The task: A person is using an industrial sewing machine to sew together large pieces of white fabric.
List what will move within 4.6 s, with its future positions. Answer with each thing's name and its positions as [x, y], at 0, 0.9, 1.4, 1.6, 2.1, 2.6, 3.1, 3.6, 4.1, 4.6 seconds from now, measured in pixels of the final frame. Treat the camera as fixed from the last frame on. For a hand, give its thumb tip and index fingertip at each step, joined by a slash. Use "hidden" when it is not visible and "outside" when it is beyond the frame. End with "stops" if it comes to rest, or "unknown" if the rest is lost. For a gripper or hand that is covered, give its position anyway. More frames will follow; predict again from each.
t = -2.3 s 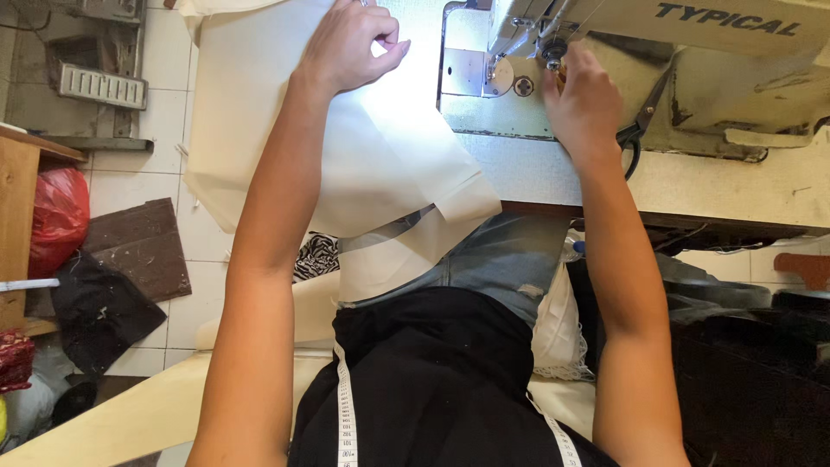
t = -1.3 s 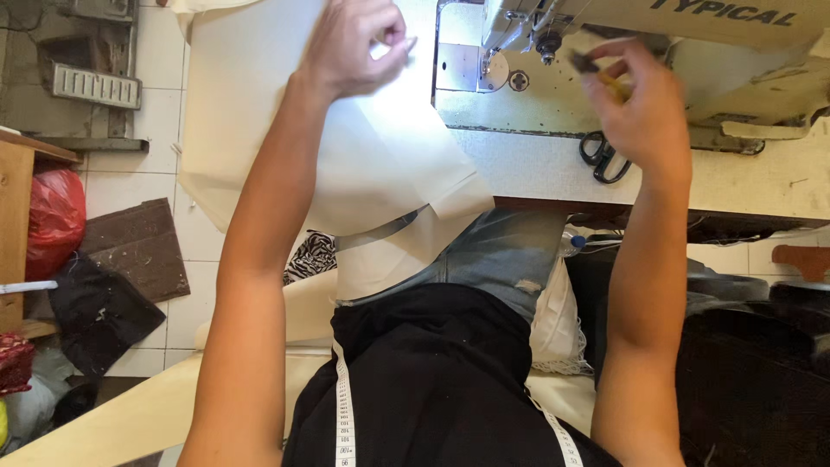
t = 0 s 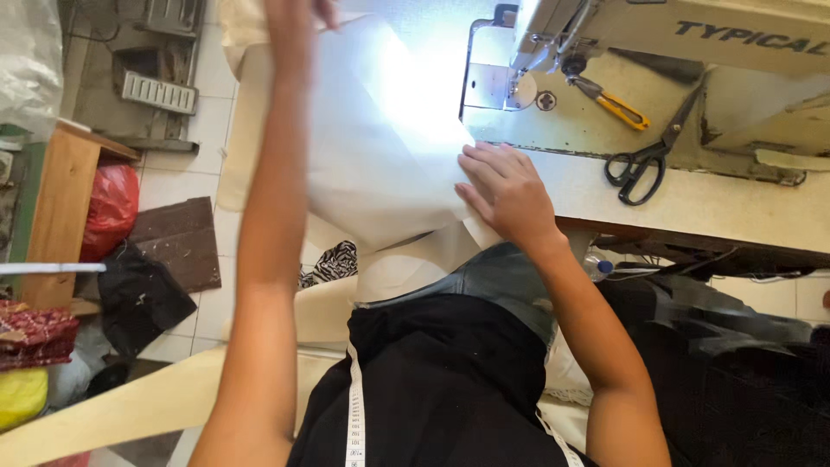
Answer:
large white fabric panel: [357, 136] [346, 107] [357, 76] [360, 64] [367, 44] [360, 50] [360, 46] [362, 53] [362, 54] [364, 60]
curved white fabric strip: [441, 249] [446, 246] [457, 237] [459, 234] [462, 229] stops
left hand: outside/[350, 7] [479, 82]/[476, 18] [519, 59]/[511, 23] [521, 53]/[519, 14] [503, 90]/[519, 61] [499, 76]/[513, 45] [501, 74]/[513, 45] [502, 73]/[515, 42] [501, 73]/[513, 67] [500, 129]/[492, 120]
right hand: [458, 186]/[458, 158] [465, 176]/[476, 150] [485, 176]/[501, 148] [486, 170]/[503, 145] [497, 161]/[507, 138] [496, 149]/[509, 124] [499, 146]/[511, 121] [501, 145]/[512, 120] [501, 145]/[512, 120] [547, 144]/[555, 125]

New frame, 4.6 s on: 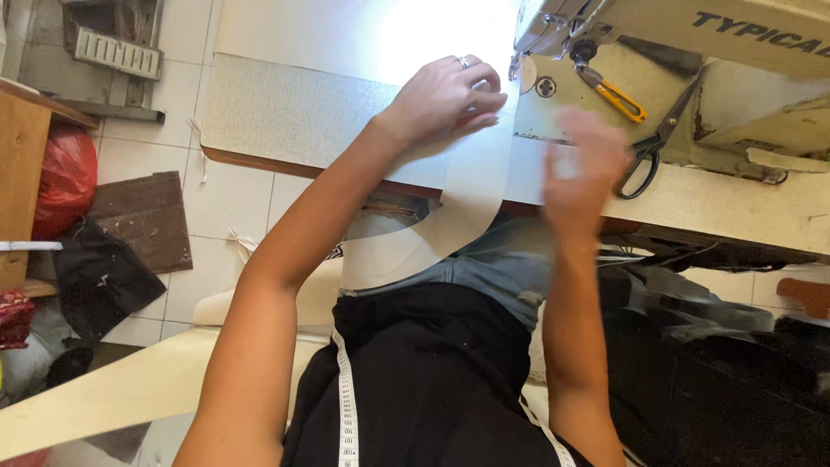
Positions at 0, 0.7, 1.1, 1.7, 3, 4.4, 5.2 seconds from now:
large white fabric panel: [357, 35] [368, 35] [364, 38] [366, 35] [367, 35] [369, 23] [372, 1]
left hand: [499, 119]/[491, 109] [505, 109]/[498, 108] [483, 87]/[492, 93] [492, 104]/[498, 105] [498, 84]/[501, 78] [501, 81]/[500, 82] [498, 72]/[502, 75]
right hand: [548, 138]/[558, 119] [729, 163]/[740, 149] [609, 156]/[617, 133] [507, 131]/[508, 118] [508, 122]/[507, 94] unknown

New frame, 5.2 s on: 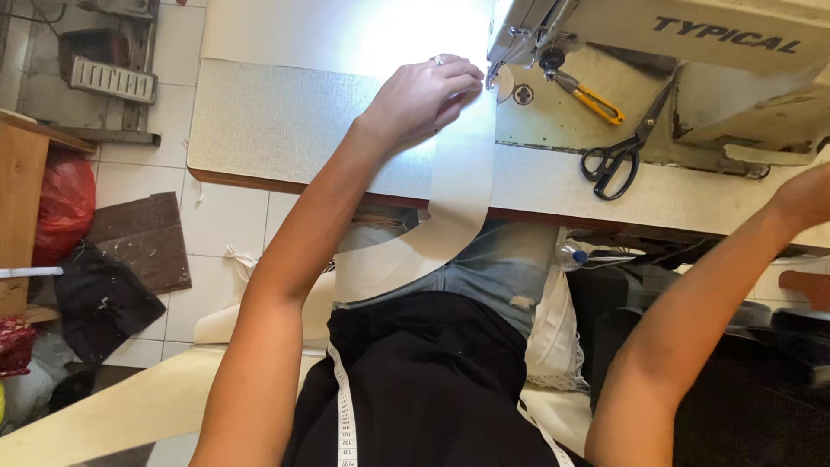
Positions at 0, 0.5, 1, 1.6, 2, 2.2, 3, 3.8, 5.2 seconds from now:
large white fabric panel: [344, 34] [347, 46] [368, 49] [327, 99] [334, 151] [334, 163] [363, 175] [336, 159] [357, 175]
curved white fabric strip: [451, 223] [452, 230] [451, 228] [440, 236] [456, 193] hidden hidden hidden hidden
left hand: [471, 95]/[475, 97] [477, 102]/[478, 102] [316, 62]/[342, 43] [377, 178]/[378, 161] [439, 303]/[436, 296] [449, 153]/[450, 157] [480, 102]/[458, 72] [458, 210]/[436, 206] [471, 97]/[444, 66]

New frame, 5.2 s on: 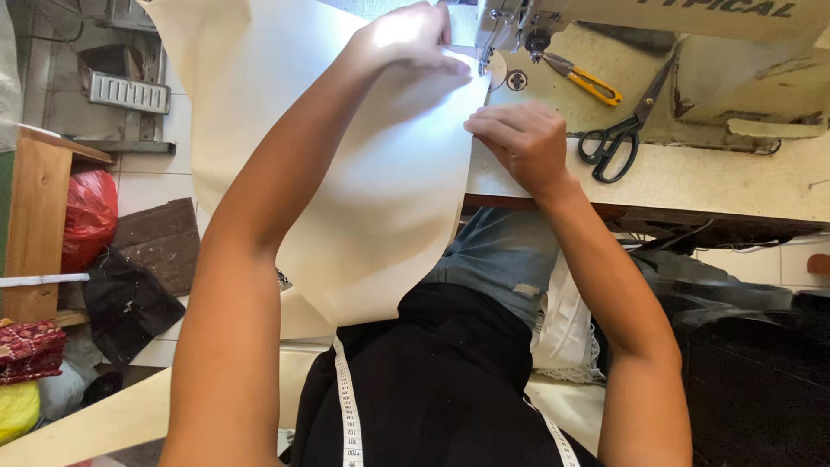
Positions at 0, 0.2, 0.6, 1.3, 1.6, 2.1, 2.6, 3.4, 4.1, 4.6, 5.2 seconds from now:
large white fabric panel: [350, 162] [352, 160] [350, 155] [348, 162] [325, 142] [324, 143] [325, 142] [323, 129] [322, 130] [331, 143] [323, 140]
curved white fabric strip: hidden hidden hidden hidden hidden hidden hidden hidden [459, 188] [448, 191] [455, 219]
left hand: [463, 78]/[435, 48] [475, 80]/[449, 50] [483, 73]/[449, 64] [461, 85]/[431, 42] [470, 134]/[470, 109] [457, 140]/[465, 114] [457, 143]/[465, 118] [462, 113]/[467, 78] [463, 99]/[457, 80] [376, 278]/[375, 245] [290, 203]/[308, 179]
right hand: [470, 125]/[469, 127] [473, 124]/[473, 126] [471, 129]/[471, 130] [475, 138]/[476, 142] [469, 141]/[473, 141] [473, 139]/[474, 142] [473, 147]/[476, 142] [476, 113]/[477, 109] [490, 122]/[483, 101] [436, 218]/[439, 205] [459, 240]/[443, 219]

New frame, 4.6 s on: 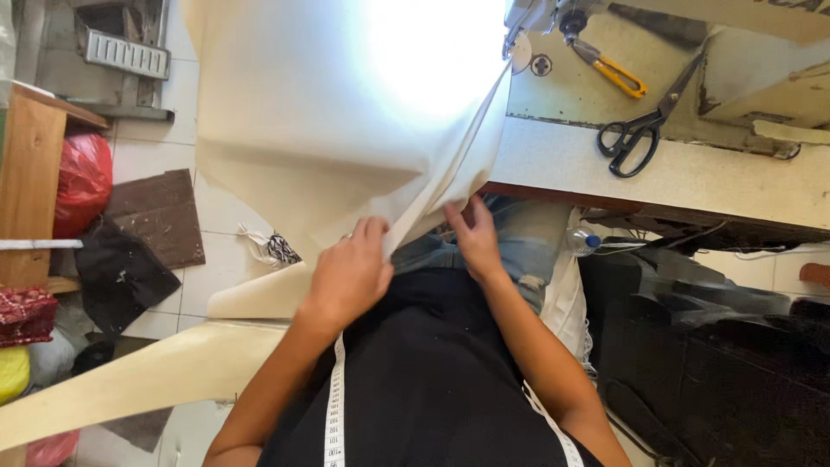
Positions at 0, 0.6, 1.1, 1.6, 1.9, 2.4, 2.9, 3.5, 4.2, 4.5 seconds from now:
large white fabric panel: [344, 117] [344, 111] [321, 138] [344, 176] [373, 160] [358, 158] [352, 153] [355, 163] [359, 153] [364, 132]
curved white fabric strip: [460, 175] [468, 205] [420, 240] hidden hidden hidden hidden hidden hidden hidden
left hand: [383, 261]/[384, 226] [304, 176]/[325, 151] [235, 170]/[240, 177] [422, 326]/[428, 311] [429, 327]/[425, 318] [464, 237]/[443, 236] [474, 233]/[455, 232] [454, 144]/[465, 118] [456, 112]/[470, 84] [460, 84]/[476, 55]
right hand: [447, 202]/[449, 190] [472, 226]/[455, 204] [425, 269]/[440, 241] [450, 270]/[436, 260] [463, 272]/[488, 221] [436, 277]/[453, 292] [477, 174]/[465, 169] [490, 182]/[480, 178] [495, 143]/[487, 146] [501, 115]/[491, 117]

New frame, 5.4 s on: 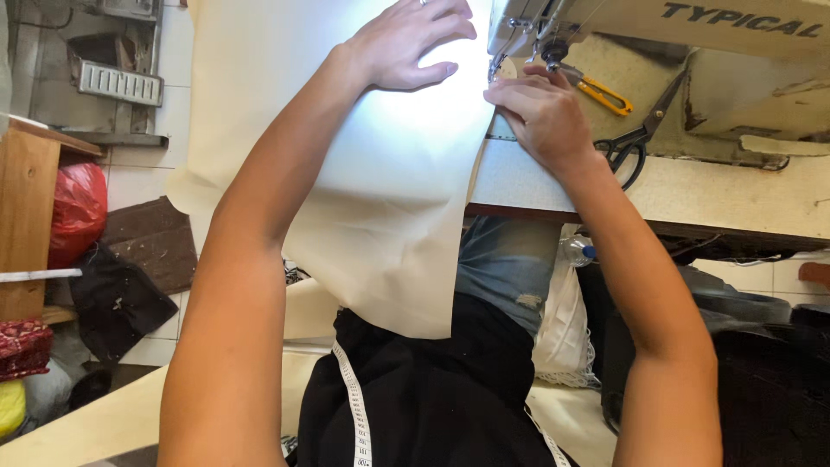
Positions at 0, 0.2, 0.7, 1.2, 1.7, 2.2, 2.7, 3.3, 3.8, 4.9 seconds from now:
large white fabric panel: [357, 143] [350, 146] [337, 160] [322, 192] [340, 201] [345, 210] [346, 208] [336, 174] [340, 154] [346, 108]
curved white fabric strip: hidden hidden hidden [453, 247] [462, 277] [482, 237] hidden hidden hidden hidden
left hand: [453, 67]/[469, 35] [453, 69]/[466, 41] [436, 320]/[434, 278] [372, 262]/[379, 254] [424, 292]/[415, 276] [424, 302]/[423, 301] [443, 344]/[432, 347] [450, 267]/[428, 261] [477, 252]/[454, 240] [446, 145]/[467, 108]
right hand: [494, 102]/[485, 94] [499, 127]/[493, 101] [427, 260]/[426, 246] [454, 266]/[430, 260] [456, 287]/[464, 268] [453, 292]/[444, 266] [462, 306]/[437, 299] [435, 303]/[448, 315] [479, 203]/[466, 195] [490, 173]/[478, 171]

